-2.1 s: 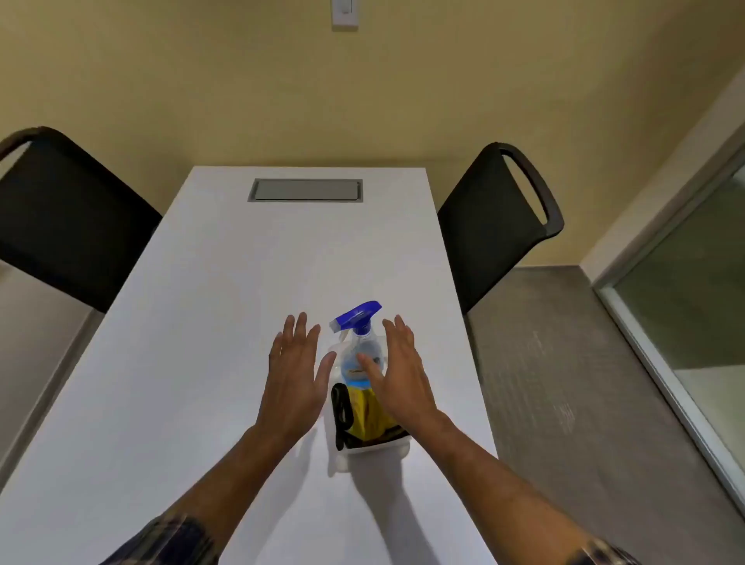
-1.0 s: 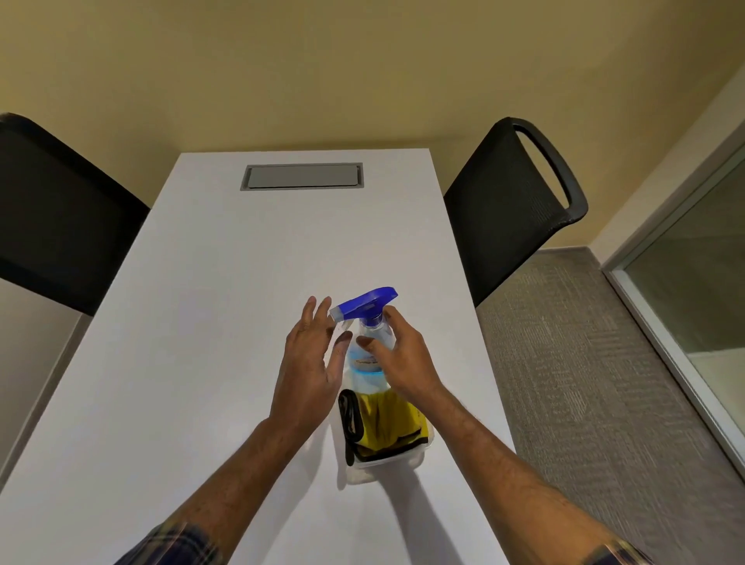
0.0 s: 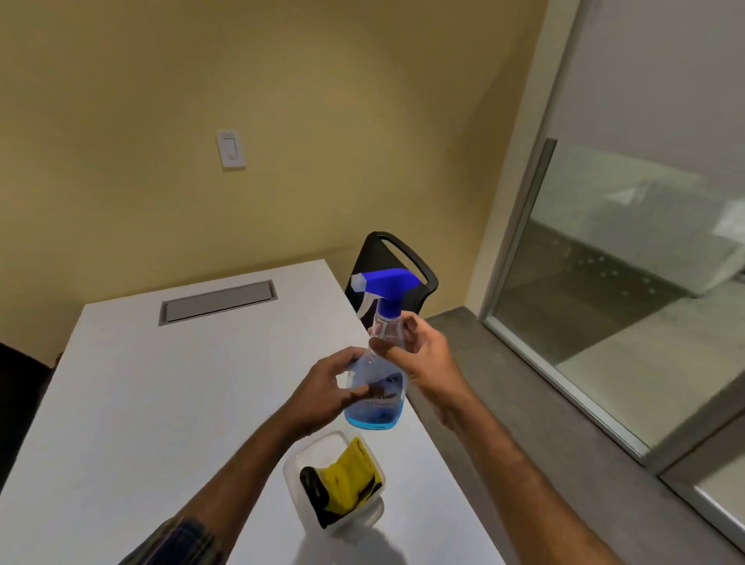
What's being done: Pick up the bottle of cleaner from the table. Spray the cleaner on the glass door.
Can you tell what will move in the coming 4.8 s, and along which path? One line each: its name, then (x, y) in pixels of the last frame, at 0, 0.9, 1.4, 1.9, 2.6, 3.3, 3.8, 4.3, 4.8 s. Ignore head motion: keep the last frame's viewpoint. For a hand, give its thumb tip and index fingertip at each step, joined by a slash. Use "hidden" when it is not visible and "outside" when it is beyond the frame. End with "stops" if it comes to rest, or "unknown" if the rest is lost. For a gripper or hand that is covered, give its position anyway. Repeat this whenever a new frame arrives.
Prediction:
spray bottle with blue nozzle: (382, 355) outside outside outside outside outside outside outside outside
left hand: (379, 382)/(375, 360) outside outside outside outside outside outside outside outside
right hand: (370, 338)/(381, 316) outside outside outside outside outside outside outside unknown

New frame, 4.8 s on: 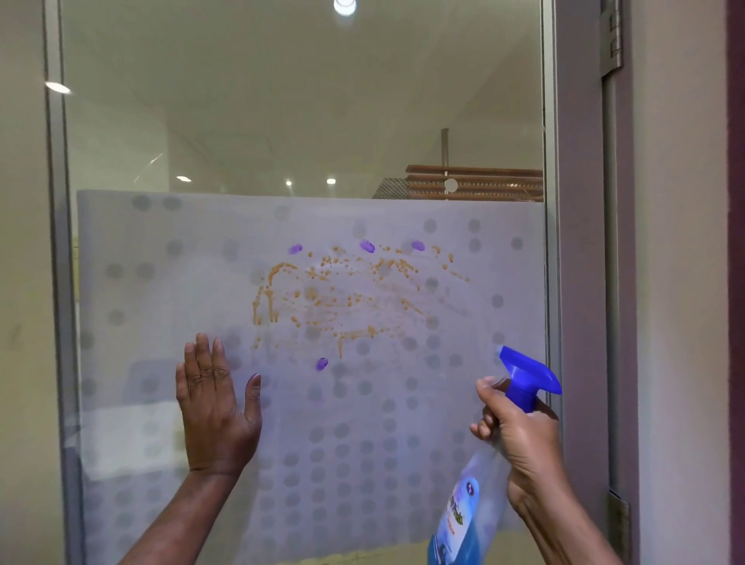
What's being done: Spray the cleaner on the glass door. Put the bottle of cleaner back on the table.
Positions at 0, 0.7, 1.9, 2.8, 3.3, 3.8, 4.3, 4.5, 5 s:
spray bottle with blue nozzle: (489, 468) (462, 364) (347, 478) outside outside hidden hidden hidden hidden
left hand: (249, 375)/(206, 343) (248, 374)/(206, 343) (250, 374)/(211, 342) outside outside unknown
right hand: (477, 385)/(485, 387) (459, 279)/(469, 282) (311, 400)/(317, 406) (296, 512)/(297, 485) outside unknown

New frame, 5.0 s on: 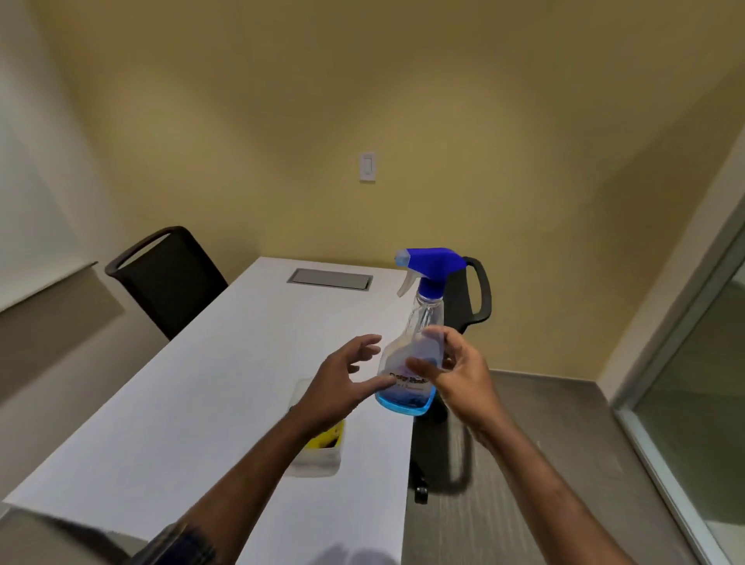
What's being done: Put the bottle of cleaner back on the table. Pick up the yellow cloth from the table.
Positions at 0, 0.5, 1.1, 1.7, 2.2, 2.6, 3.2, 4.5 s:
spray bottle with blue nozzle: (419, 338) (349, 324) (352, 322) (343, 346) stops
yellow cloth with black trim: (326, 437) (326, 437) (326, 437) (326, 437) (326, 437) (326, 437) (314, 431) (323, 412)
left hand: (394, 374)/(381, 336) (288, 347)/(287, 327) (297, 360)/(292, 338) (301, 375)/(297, 354) (299, 380)/(298, 360) (296, 386)/(297, 370) (307, 430)/(291, 383) (307, 434)/(294, 384)
right hand: (406, 360)/(420, 330) (338, 338)/(349, 319) (344, 329)/(354, 317) (337, 352)/(345, 341) (336, 356)/(344, 343) (335, 359)/(348, 346) (322, 410)/(321, 393) (335, 400)/(331, 394)

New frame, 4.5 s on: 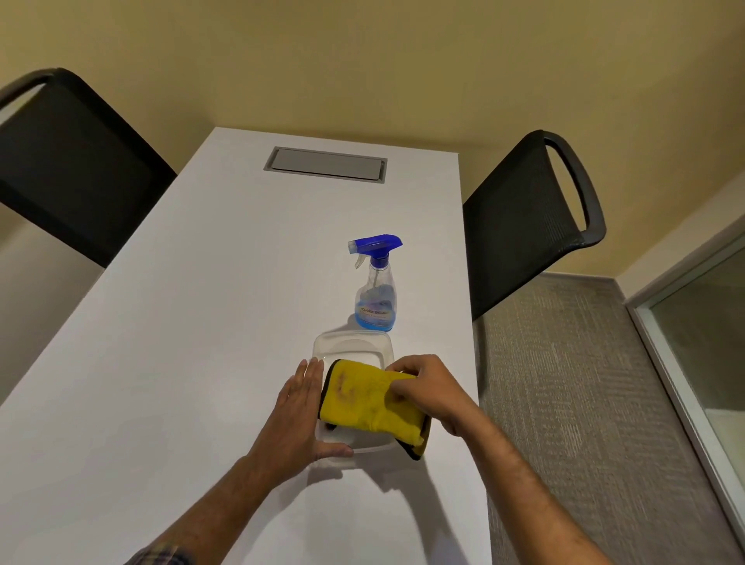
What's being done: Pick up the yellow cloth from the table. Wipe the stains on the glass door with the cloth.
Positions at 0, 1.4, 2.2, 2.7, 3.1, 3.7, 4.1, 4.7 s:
yellow cloth with black trim: (372, 403) outside hidden hidden hidden hidden hidden hidden
right hand: (393, 390)/(383, 376) outside unknown

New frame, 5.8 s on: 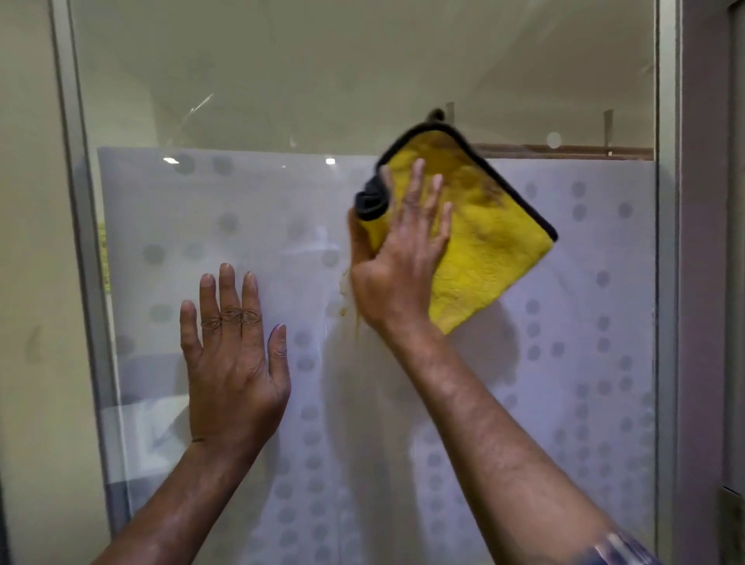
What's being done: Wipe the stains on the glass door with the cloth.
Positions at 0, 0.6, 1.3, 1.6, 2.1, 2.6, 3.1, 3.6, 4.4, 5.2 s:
yellow cloth with black trim: (460, 227) (485, 396) (424, 329) (535, 372) (511, 220) (347, 389) (569, 364) (501, 227) (576, 421) (380, 247)
left hand: (272, 325)/(238, 275) (263, 324)/(226, 278) (264, 323)/(231, 277) (264, 324)/(231, 277) (267, 325)/(235, 277) (236, 332)/(200, 280) (279, 326)/(242, 276) (277, 326)/(246, 277) (284, 321)/(246, 274) (278, 323)/(246, 275)
right hand: (358, 211)/(394, 165) (409, 447)/(446, 372) (337, 370)/(359, 295) (478, 383)/(520, 357) (450, 194)/(487, 171) (284, 428)/(278, 371) (525, 333)/(588, 316) (433, 199)/(467, 153) (526, 388)/(581, 371) (330, 290)/(321, 223)

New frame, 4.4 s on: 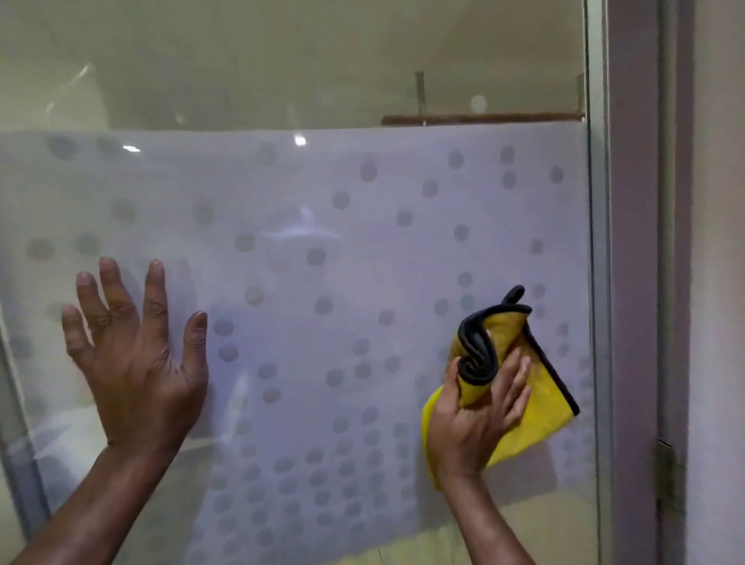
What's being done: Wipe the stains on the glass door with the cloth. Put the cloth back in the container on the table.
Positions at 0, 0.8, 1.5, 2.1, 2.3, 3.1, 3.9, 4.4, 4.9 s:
yellow cloth with black trim: (503, 390) (291, 227) (491, 368) (301, 229) (274, 361) (437, 485) outside hidden hidden
left hand: (191, 311)/(144, 265) (182, 314)/(144, 266) (200, 315)/(144, 266) (164, 313)/(123, 266) (150, 311)/(108, 269) (342, 461)/(392, 475) unknown
right hand: (456, 361)/(510, 340) (239, 276)/(221, 204) (429, 358)/(472, 310) (233, 269)/(218, 197) (236, 403)/(204, 354) (394, 511)/(408, 438) outside unknown

